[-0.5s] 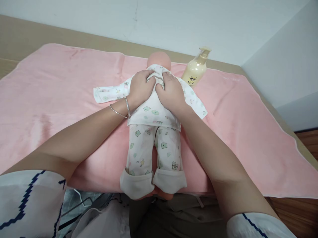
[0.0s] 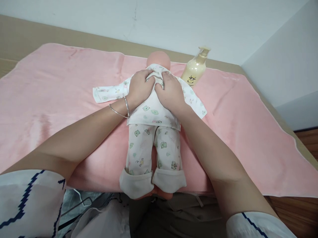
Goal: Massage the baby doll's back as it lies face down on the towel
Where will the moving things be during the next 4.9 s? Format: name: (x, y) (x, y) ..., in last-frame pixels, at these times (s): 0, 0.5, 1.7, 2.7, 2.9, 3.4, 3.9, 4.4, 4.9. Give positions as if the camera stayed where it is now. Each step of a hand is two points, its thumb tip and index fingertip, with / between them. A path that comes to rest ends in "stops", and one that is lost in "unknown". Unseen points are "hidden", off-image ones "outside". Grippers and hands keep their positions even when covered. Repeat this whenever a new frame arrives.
left hand: (155, 76)/(159, 73) (155, 75)/(159, 74) (152, 78)/(157, 73) (153, 76)/(153, 82) (153, 76)/(152, 83) (153, 76)/(155, 82) (154, 78)/(155, 85) (153, 77)/(154, 81) (153, 78)/(153, 83)
right hand: (157, 81)/(157, 77) (157, 81)/(157, 77) (157, 81)/(157, 76) (157, 82)/(161, 71) (156, 82)/(160, 71) (158, 82)/(160, 81) (159, 77)/(160, 75) (156, 85)/(156, 76) (159, 79)/(162, 76)

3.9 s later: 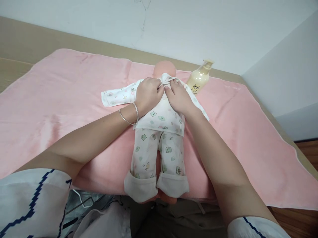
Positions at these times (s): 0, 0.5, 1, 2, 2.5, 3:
right hand: (165, 85)/(165, 82) (162, 92)/(162, 84) (165, 86)/(167, 84) (166, 90)/(167, 97) (165, 89)/(166, 88) (167, 87)/(165, 79)

